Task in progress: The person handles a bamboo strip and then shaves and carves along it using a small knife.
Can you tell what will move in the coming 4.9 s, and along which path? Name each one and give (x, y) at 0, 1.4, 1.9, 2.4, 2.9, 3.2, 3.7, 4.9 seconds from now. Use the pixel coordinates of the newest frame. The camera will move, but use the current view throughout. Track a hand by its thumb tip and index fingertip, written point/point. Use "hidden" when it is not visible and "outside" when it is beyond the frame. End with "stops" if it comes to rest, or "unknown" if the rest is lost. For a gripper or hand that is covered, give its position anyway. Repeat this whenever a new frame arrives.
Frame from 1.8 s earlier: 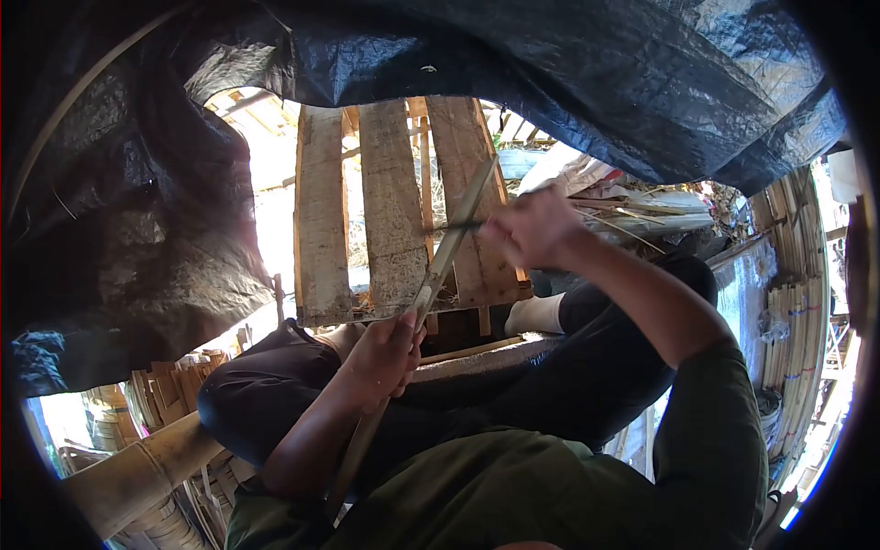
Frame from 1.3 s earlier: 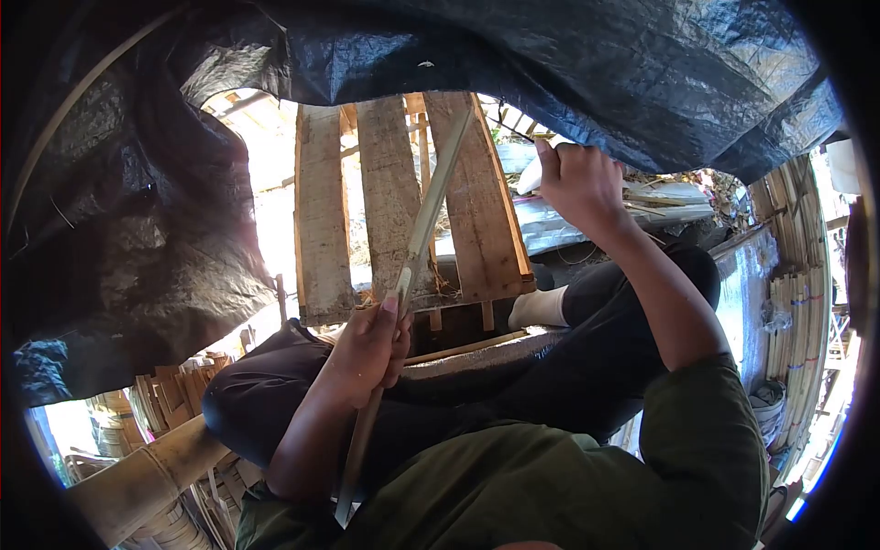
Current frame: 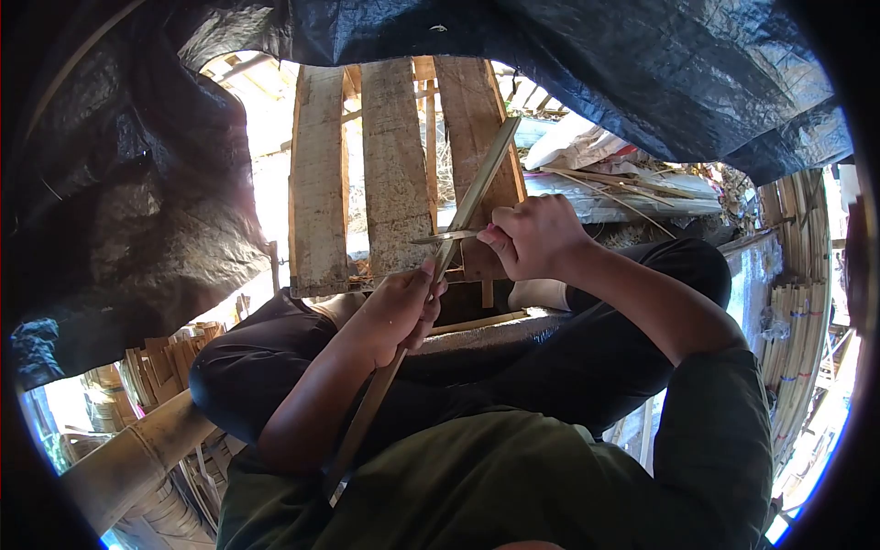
small knife with pink handle: (477, 234) hidden hidden hidden (508, 169) (471, 236) (476, 226) (541, 134)
left hand: (429, 257)/(437, 297) (435, 265)/(442, 304) (432, 264)/(437, 303) (433, 280)/(434, 315) (434, 276)/(439, 316) (439, 277)/(443, 315) (436, 274)/(440, 309) (419, 281)/(426, 321)
right hand: (486, 234)/(513, 235) (492, 191)/(526, 211) (477, 226)/(517, 249) (487, 207)/(521, 229) (506, 171)/(536, 193) (482, 235)/(514, 243) (482, 229)/(513, 233) (542, 138)/(562, 163)

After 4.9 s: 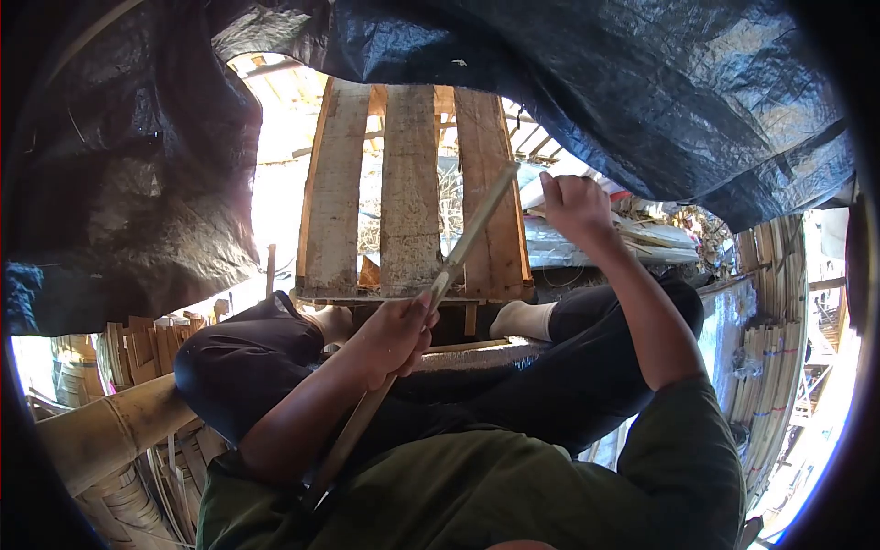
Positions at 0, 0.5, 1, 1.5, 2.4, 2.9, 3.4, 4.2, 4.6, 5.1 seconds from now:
long flat bamboo strip: (426, 309) (438, 299) (437, 302) (421, 304) (447, 248) (468, 235) (445, 247) (432, 288) (431, 288) (439, 294)
small knife with pink handle: (542, 173) (517, 218) (493, 213) (479, 176) (502, 127) (534, 97) (486, 149) (478, 236) (500, 217) (511, 191)
left hand: (427, 289)/(429, 327) (437, 281)/(437, 321) (442, 284)/(441, 321) (441, 309)/(421, 288) (466, 240)/(461, 222) (497, 203)/(494, 212) (444, 234)/(453, 271) (425, 278)/(436, 318) (425, 274)/(427, 315) (432, 277)/(436, 317)
right hand: (544, 176)/(557, 201) (505, 223)/(532, 232) (486, 220)/(515, 225) (474, 197)/(501, 202) (497, 136)/(510, 148) (533, 103)/(545, 127) (483, 149)/(502, 168) (483, 241)/(506, 246) (501, 226)/(522, 225) (514, 191)/(532, 214)

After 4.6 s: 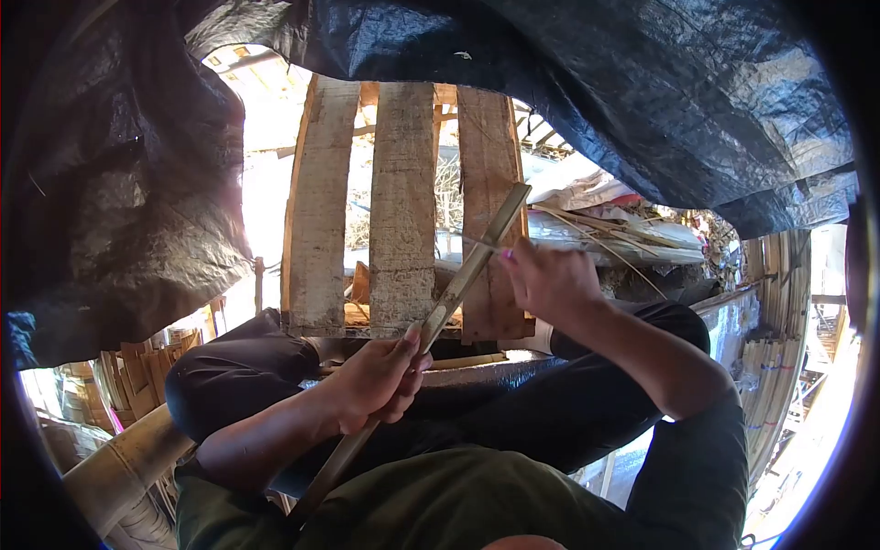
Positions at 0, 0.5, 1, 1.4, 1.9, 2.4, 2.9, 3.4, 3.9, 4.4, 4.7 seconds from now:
long flat bamboo strip: (421, 341) (429, 348) (442, 332) (444, 324) (448, 330) (439, 330) (448, 339) (454, 328) (448, 320) (442, 320) (437, 317)
small knife with pink handle: (502, 252) (517, 222) (539, 190) (518, 198) (518, 204) (503, 263) (505, 259) (538, 191) (529, 201) (515, 244) (500, 261)
left hand: (414, 325)/(415, 371) (422, 329)/(425, 373) (457, 341)/(443, 318) (468, 304)/(461, 310) (458, 304)/(462, 348) (446, 295)/(454, 339) (454, 301)/(467, 346) (471, 334)/(462, 299) (458, 336)/(465, 278) (447, 335)/(462, 276) (439, 331)/(456, 276)
right hand: (503, 264)/(527, 262) (520, 224)/(540, 248) (531, 207)/(542, 229) (506, 206)/(524, 226) (509, 215)/(532, 234) (509, 264)/(522, 274) (485, 277)/(520, 288) (530, 205)/(538, 235) (516, 204)/(536, 235) (524, 244)/(536, 253) (506, 270)/(526, 273)

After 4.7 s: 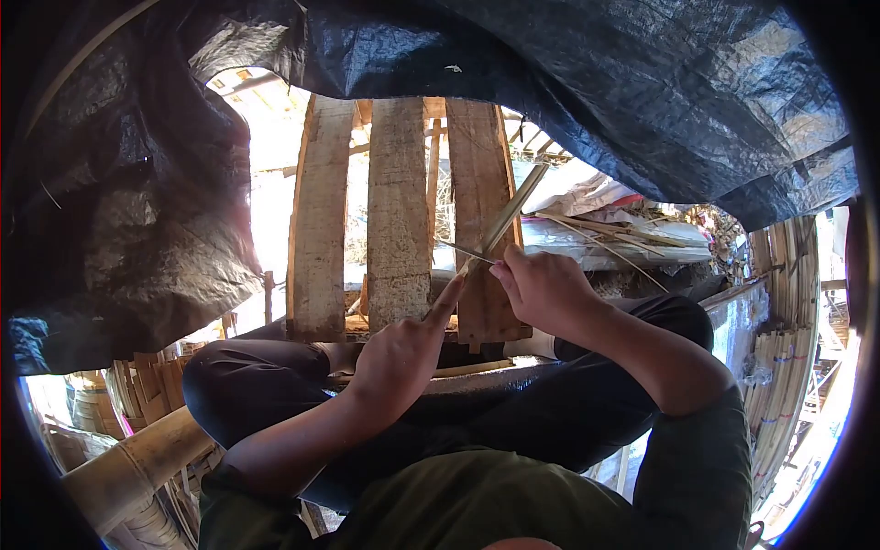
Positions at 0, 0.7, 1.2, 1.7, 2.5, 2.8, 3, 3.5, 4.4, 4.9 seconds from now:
long flat bamboo strip: (433, 319) (413, 302) (403, 320) (401, 316) (405, 304) (428, 317) (429, 318) (447, 324) (412, 299) (409, 300)
small knife with pink handle: (492, 263) (525, 215) (517, 214) (514, 211) (511, 230) (526, 230) (494, 267) (511, 232) (511, 306) (520, 225)
left hand: (436, 332)/(449, 278) (417, 317)/(422, 264) (414, 322)/(421, 273) (417, 323)/(420, 272) (415, 320)/(429, 261) (434, 324)/(420, 300) (446, 331)/(432, 321) (460, 306)/(452, 331) (416, 278)/(428, 311) (416, 282)/(429, 315)
right hand: (498, 271)/(519, 273) (515, 220)/(536, 229) (494, 233)/(520, 244) (495, 234)/(518, 248) (496, 254)/(526, 257) (527, 231)/(538, 243) (503, 272)/(521, 282) (502, 246)/(519, 275) (523, 312)/(526, 304) (531, 236)/(535, 240)

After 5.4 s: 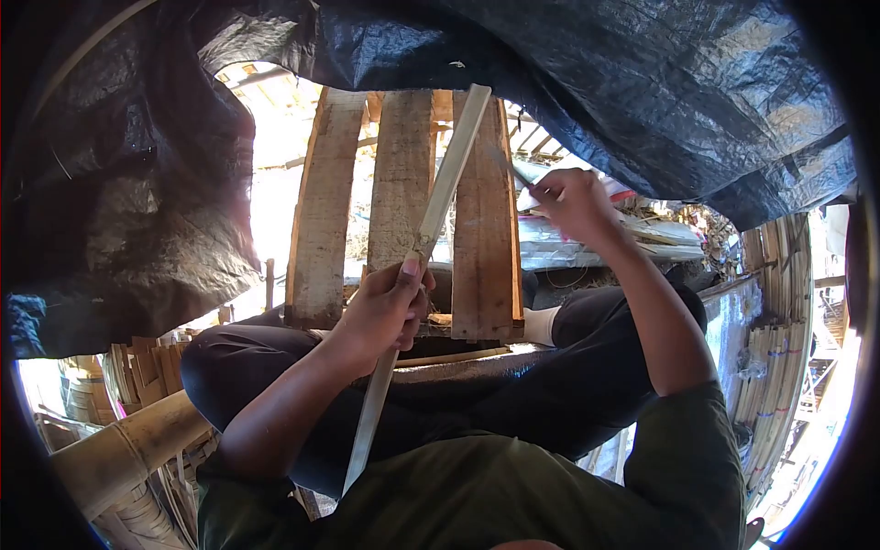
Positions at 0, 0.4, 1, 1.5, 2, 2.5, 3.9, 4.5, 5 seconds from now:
long flat bamboo strip: (411, 275) (419, 289) (447, 310) (445, 294) (437, 299) (436, 303) (436, 327) (430, 318) (430, 311)
small knife with pink handle: (531, 188) (567, 174) (490, 260) (476, 271) (487, 237) (484, 244) (494, 235) (481, 251) (483, 228)
left hand: (416, 257)/(429, 291) (428, 261)/(436, 299) (450, 284)/(457, 315) (441, 277)/(454, 309) (441, 273)/(451, 305) (438, 276)/(448, 309) (447, 285)/(456, 314) (439, 278)/(449, 308) (435, 272)/(443, 305)
right hand: (534, 195)/(543, 200) (568, 178)/(576, 185) (495, 270)/(503, 265) (486, 278)/(492, 264) (494, 237)/(503, 231) (492, 255)/(496, 242) (498, 252)/(497, 236) (488, 251)/(489, 239) (498, 237)/(499, 230)

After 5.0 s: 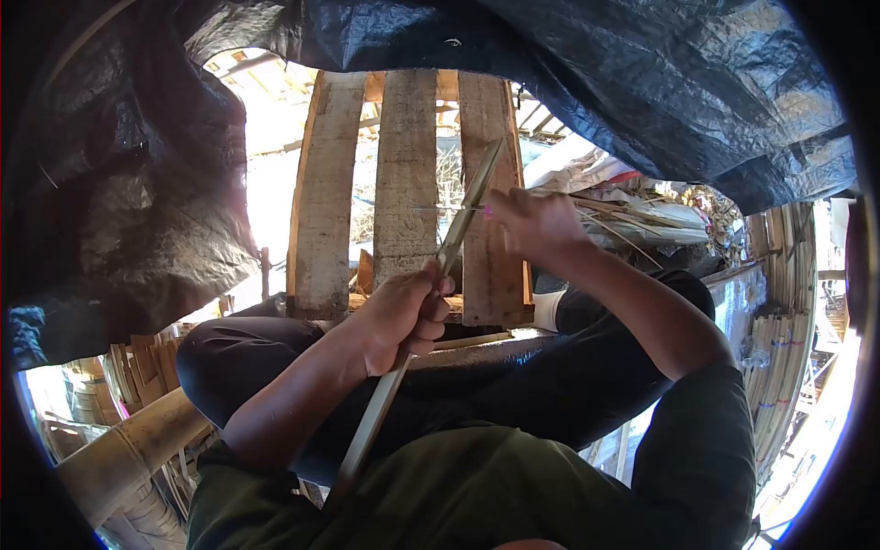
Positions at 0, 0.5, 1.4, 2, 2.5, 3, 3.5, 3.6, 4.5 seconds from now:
long flat bamboo strip: (428, 300) (425, 303) (429, 305) (427, 304) (423, 311) (423, 314) (425, 316) (426, 322) (419, 298)
small knife with pink handle: (484, 210) (472, 232) (485, 238) (488, 213) (467, 259) (510, 187) (479, 240) (519, 187) (540, 167)
left hand: (433, 258)/(442, 293) (432, 266)/(444, 301) (434, 272)/(445, 308) (432, 271)/(441, 308) (430, 281)/(441, 319) (427, 284)/(438, 324) (427, 287)/(436, 328) (431, 297)/(438, 339) (409, 280)/(419, 324)
right hand: (500, 219)/(500, 212) (486, 230)/(501, 221) (492, 231)/(508, 245) (490, 207)/(514, 236) (482, 225)/(509, 253) (513, 182)/(536, 214) (494, 217)/(519, 239) (522, 175)/(545, 207) (553, 156)/(565, 189)

